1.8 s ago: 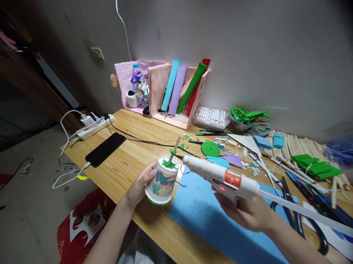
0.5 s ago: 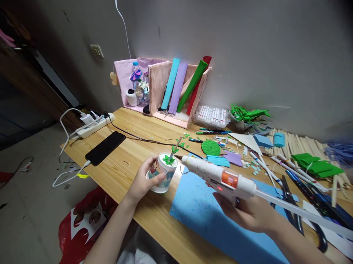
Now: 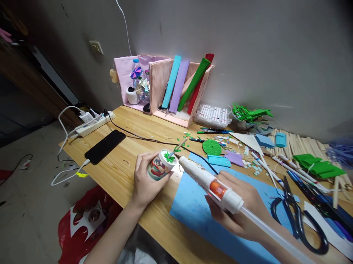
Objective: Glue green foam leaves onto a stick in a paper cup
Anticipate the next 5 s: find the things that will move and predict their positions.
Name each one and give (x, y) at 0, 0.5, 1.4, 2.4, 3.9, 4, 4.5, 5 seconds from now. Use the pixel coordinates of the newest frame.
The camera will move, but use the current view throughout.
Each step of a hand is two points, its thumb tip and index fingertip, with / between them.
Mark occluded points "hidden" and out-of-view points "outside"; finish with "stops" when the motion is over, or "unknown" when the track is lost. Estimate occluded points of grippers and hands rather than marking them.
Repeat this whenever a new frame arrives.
paper cup with stick and leaves: (161, 166) (161, 166) (161, 166) (159, 166) (160, 167) (160, 168) (161, 169) (163, 174)
white hot glue gun: (210, 185) (205, 188) (205, 184) (206, 184) (210, 187) (211, 188) (217, 191) (221, 192)
left hand: (170, 172)/(160, 154) (163, 170)/(157, 157) (161, 171)/(158, 159) (166, 169)/(156, 155) (168, 171)/(157, 155) (168, 172)/(155, 155) (167, 175)/(156, 156) (166, 177)/(159, 157)
right hand: (211, 194)/(219, 204) (204, 197)/(209, 203) (206, 194)/(211, 203) (208, 193)/(215, 206) (209, 198)/(215, 208) (209, 199)/(217, 210) (212, 201)/(225, 215) (214, 200)/(226, 215)

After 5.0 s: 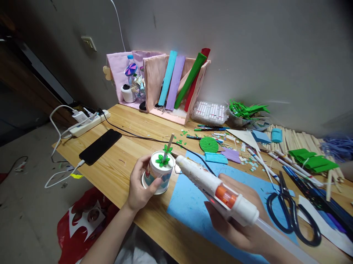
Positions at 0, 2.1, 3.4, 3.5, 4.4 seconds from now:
paper cup with stick and leaves: (158, 173) (150, 144) (176, 139) (176, 139) (174, 138)
white hot glue gun: (217, 191) (136, 126) stops
left hand: (161, 177)/(154, 157) (148, 145)/(145, 127) (181, 139)/(175, 131) (181, 138)/(175, 130) (179, 136)/(172, 130)

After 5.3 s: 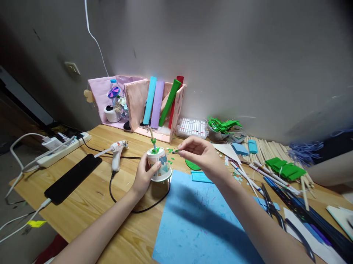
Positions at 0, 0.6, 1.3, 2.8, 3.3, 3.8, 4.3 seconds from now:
paper cup with stick and leaves: (159, 164) (158, 165) (166, 177) (168, 180) (168, 180) (166, 175) (159, 166)
left hand: (160, 161)/(158, 153) (160, 163)/(158, 154) (166, 175)/(167, 161) (169, 181)/(171, 162) (171, 183)/(171, 162) (172, 182)/(166, 160) (170, 170)/(158, 153)
right hand: (178, 153)/(180, 151) (186, 153)/(185, 151) (180, 156)/(174, 159) (180, 163)/(176, 165) (179, 166)/(177, 169) (182, 159)/(179, 158) (173, 159)/(172, 159)

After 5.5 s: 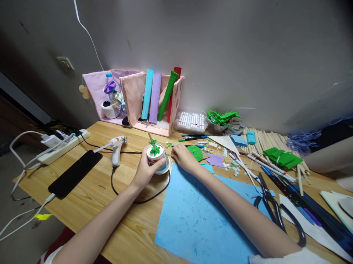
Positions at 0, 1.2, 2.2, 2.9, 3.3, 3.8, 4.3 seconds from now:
small green foam leaf: (172, 146) (157, 158) (159, 159) (162, 158) (163, 158) (162, 159) (163, 156)
left hand: (165, 158)/(157, 148) (171, 165)/(157, 148) (175, 170)/(159, 151) stops
right hand: (173, 155)/(172, 157) (163, 161)/(161, 159) (158, 162)/(168, 158) (162, 158)/(169, 156) (162, 161)/(171, 156) (163, 161)/(170, 156) (164, 155)/(171, 153)

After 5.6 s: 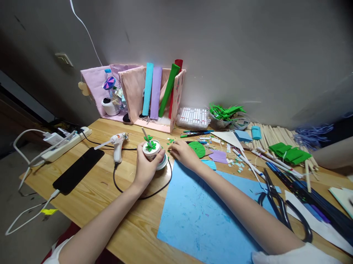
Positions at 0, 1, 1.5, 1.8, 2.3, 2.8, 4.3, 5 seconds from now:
paper cup with stick and leaves: (154, 155) (155, 155) (157, 156) (157, 156) (157, 156) (161, 161) stops
small green foam leaf: hidden (171, 144) (171, 144) (172, 145) (168, 144) (163, 148) stops
left hand: (163, 150)/(151, 144) (164, 151)/(152, 145) (165, 152)/(154, 146) (165, 152)/(154, 146) (165, 152)/(154, 145) (170, 157)/(160, 149) (172, 164)/(162, 151) (172, 164)/(161, 150)
right hand: (171, 151)/(169, 151) (172, 144)/(171, 143) (172, 148)/(173, 145) (173, 148)/(175, 144) (170, 148)/(170, 145) (169, 147)/(166, 150) (168, 152)/(168, 160) (168, 151)/(167, 154)

